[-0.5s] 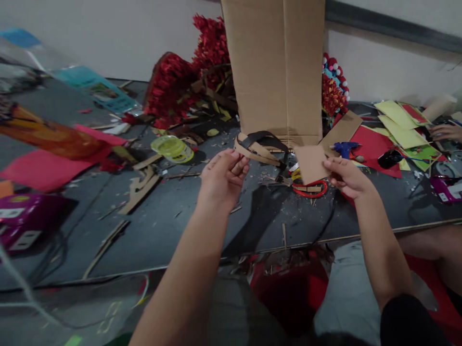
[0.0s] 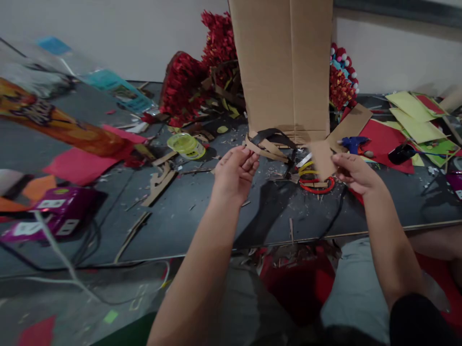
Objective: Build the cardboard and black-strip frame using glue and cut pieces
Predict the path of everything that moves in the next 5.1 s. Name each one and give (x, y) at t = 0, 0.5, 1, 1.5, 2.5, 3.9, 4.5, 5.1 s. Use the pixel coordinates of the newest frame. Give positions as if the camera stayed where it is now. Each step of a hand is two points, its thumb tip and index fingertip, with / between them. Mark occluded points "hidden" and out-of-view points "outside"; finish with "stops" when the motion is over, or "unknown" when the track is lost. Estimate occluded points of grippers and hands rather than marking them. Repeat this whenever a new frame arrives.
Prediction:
cardboard and black-strip frame: (271, 145) (271, 146) (271, 145) (272, 147) (273, 150) (266, 151) (255, 151) (274, 159)
square cardboard piece with printed mark: (322, 160) (323, 153) (320, 153) (335, 145) (314, 160) (330, 150) (299, 164) (299, 164)
left hand: (248, 149)/(241, 150) (248, 146)/(241, 150) (247, 147)/(241, 150) (248, 148)/(242, 150) (240, 150)/(235, 148) (240, 148)/(235, 148) (227, 150)/(221, 153) (244, 154)/(241, 156)
right hand: (326, 161)/(330, 166) (326, 158)/(330, 164) (322, 160)/(327, 165) (326, 157)/(329, 163) (328, 161)/(336, 161) (347, 153)/(346, 151) (340, 164)/(332, 158) (305, 173)/(309, 172)

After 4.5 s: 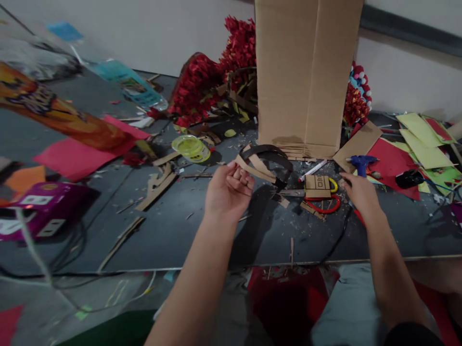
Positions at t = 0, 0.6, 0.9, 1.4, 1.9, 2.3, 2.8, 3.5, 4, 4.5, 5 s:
cardboard and black-strip frame: (264, 164) (283, 177) (295, 174) (297, 172) (293, 170) (298, 173) (297, 175) (294, 173) (297, 174) (300, 173) (296, 170)
small cardboard scrap: hidden (314, 200) (301, 204) (305, 200) (306, 199) (305, 200) (307, 200) (305, 199) (304, 200) (306, 200) (309, 196)
left hand: (235, 162)/(230, 165) (254, 168)/(251, 171) (265, 164)/(262, 169) (269, 164)/(265, 172) (263, 165)/(260, 170) (272, 165)/(266, 173) (274, 164)/(264, 176) (269, 165)/(261, 175) (273, 164)/(266, 174) (275, 165)/(267, 175) (271, 164)/(265, 174)
right hand: (346, 183)/(338, 174) (316, 198)/(319, 196) (301, 204)/(304, 206) (308, 199)/(313, 201) (309, 198)/(319, 201) (309, 199)/(318, 204) (311, 197)/(320, 201) (309, 199)/(317, 201) (308, 199)/(317, 204) (311, 197)/(318, 204) (313, 195)/(322, 201)

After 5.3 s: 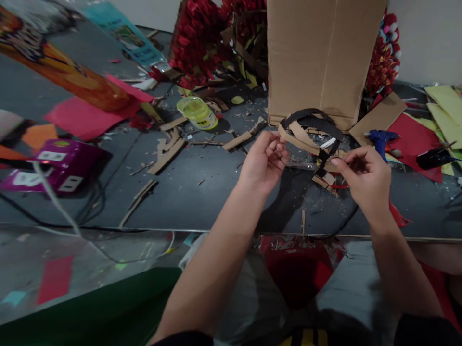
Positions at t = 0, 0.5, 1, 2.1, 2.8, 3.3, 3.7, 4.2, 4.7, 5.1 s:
cardboard and black-strip frame: (310, 134) (303, 135) (313, 144) (310, 140) (312, 140) (310, 143) (315, 140) (305, 138) (316, 139) (315, 137)
small cardboard scrap: (332, 165) (342, 185) (317, 178) (323, 173) (319, 169) stops
left hand: (279, 128)/(272, 136) (268, 127)/(260, 132) (283, 127)/(273, 137) (278, 123)/(275, 132) (284, 125)/(293, 136) (318, 148)/(312, 147) (321, 160)/(320, 155) (311, 140)/(304, 140) (322, 150)/(314, 149) (320, 148)/(313, 142)
right hand: (333, 161)/(345, 166) (356, 189)/(346, 198) (325, 175)/(329, 178) (330, 173)/(327, 176) (325, 171)/(320, 173) (323, 169)/(319, 171) (321, 168)/(318, 171) (325, 165)/(325, 170) (326, 166)/(325, 171) (325, 166)/(329, 172)

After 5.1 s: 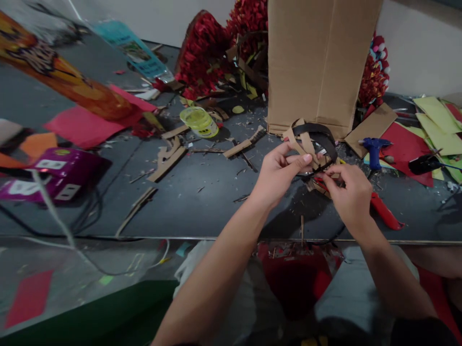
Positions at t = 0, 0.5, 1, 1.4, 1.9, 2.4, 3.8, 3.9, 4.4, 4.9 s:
cardboard and black-strip frame: (313, 146) (311, 147) (308, 148) (308, 151) (304, 150) (300, 147) (316, 141) (316, 139) (319, 140) (320, 141)
small cardboard scrap: (318, 174) (316, 175) (314, 177) (314, 178) (315, 182) (329, 185) (344, 169) stops
left hand: (317, 156)/(310, 150) (318, 155)/(311, 150) (316, 155)/(308, 151) (317, 153)/(308, 151) (311, 150)/(302, 148) (295, 139)/(289, 143) (303, 160)/(309, 159) (304, 161)/(309, 161) (308, 168)/(320, 164) (309, 169)/(315, 164)
right hand: (323, 172)/(326, 178) (320, 174)/(325, 179) (319, 175)/(325, 178) (319, 175)/(326, 177) (317, 178)/(324, 179) (337, 191)/(333, 200) (347, 168)/(361, 165) (347, 167)/(360, 165) (345, 171)/(355, 171) (347, 171)/(357, 167)

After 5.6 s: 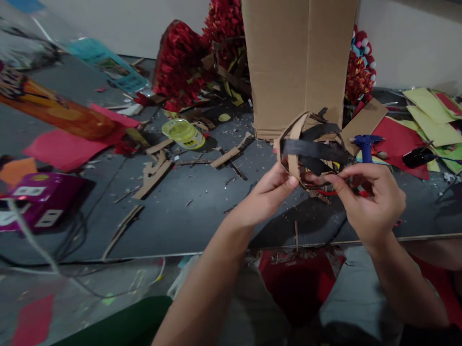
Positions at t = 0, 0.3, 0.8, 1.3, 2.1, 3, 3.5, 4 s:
cardboard and black-strip frame: (310, 150) (311, 151) (313, 151) (316, 162) (314, 156) (326, 162) (330, 164) (336, 170)
small cardboard scrap: (328, 175) (328, 170) (333, 171) (343, 168) (353, 156) (361, 166) (372, 159) (387, 169)
left hand: (299, 178)/(303, 170) (299, 175)/(303, 169) (299, 174)/(305, 165) (309, 185)/(316, 179) (301, 187)/(305, 188) (299, 194)/(332, 185) (301, 195)/(334, 189) (306, 202)/(331, 203)
right hand: (331, 177)/(341, 176) (332, 173)/(342, 169) (342, 167)/(358, 157) (341, 162)/(360, 151) (355, 153)/(370, 143) (360, 164)/(379, 144) (369, 158)/(387, 140) (386, 161)/(398, 138)

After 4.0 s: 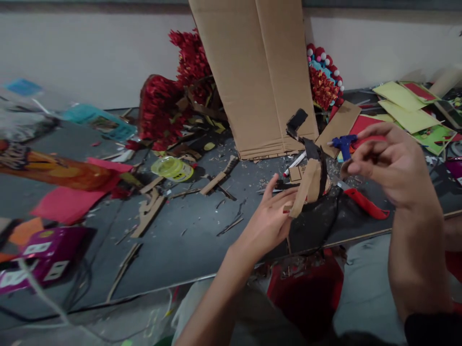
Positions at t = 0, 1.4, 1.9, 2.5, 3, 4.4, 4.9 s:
cardboard and black-strip frame: (309, 175) (328, 187) (330, 189) (329, 189) (274, 162) (265, 191) (261, 193)
small cardboard scrap: (346, 167) (353, 157) (348, 157) (342, 160) (332, 150) hidden hidden
left hand: (287, 210)/(309, 207) (300, 213)/(312, 219) (302, 214)/(314, 219) (302, 215)/(314, 221) (272, 192)/(275, 175) (224, 191)/(241, 186) (213, 191)/(234, 186)
right hand: (340, 161)/(351, 136) (356, 150)/(375, 135) (353, 152)/(370, 140) (346, 152)/(365, 138) (335, 149)/(345, 148) unknown

